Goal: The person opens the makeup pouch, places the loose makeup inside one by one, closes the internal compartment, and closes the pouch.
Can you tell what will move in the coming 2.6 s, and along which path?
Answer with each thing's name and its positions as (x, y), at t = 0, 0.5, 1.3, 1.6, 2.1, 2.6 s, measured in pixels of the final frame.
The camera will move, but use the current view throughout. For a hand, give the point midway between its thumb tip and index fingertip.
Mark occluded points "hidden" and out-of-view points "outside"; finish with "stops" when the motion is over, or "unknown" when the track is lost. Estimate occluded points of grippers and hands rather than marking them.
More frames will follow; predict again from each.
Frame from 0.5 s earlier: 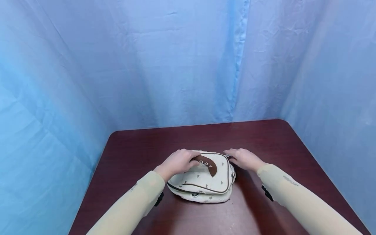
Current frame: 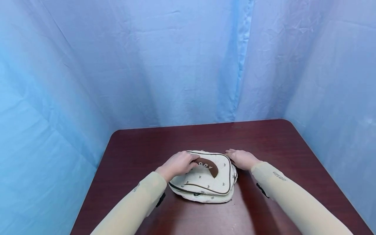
cream makeup pouch with brown handle: (204, 177) (204, 177) (203, 178) (201, 177) (198, 177) (195, 181)
left hand: (198, 165) (201, 152) (197, 154) (195, 154) (188, 155) (182, 162)
right hand: (228, 157) (231, 158) (234, 151) (235, 152) (241, 154) (240, 156)

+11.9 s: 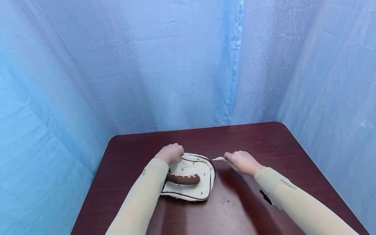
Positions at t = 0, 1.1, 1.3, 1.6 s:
cream makeup pouch with brown handle: (186, 177) (181, 176) (179, 176) hidden
left hand: (182, 158) (190, 155) (187, 154) unknown

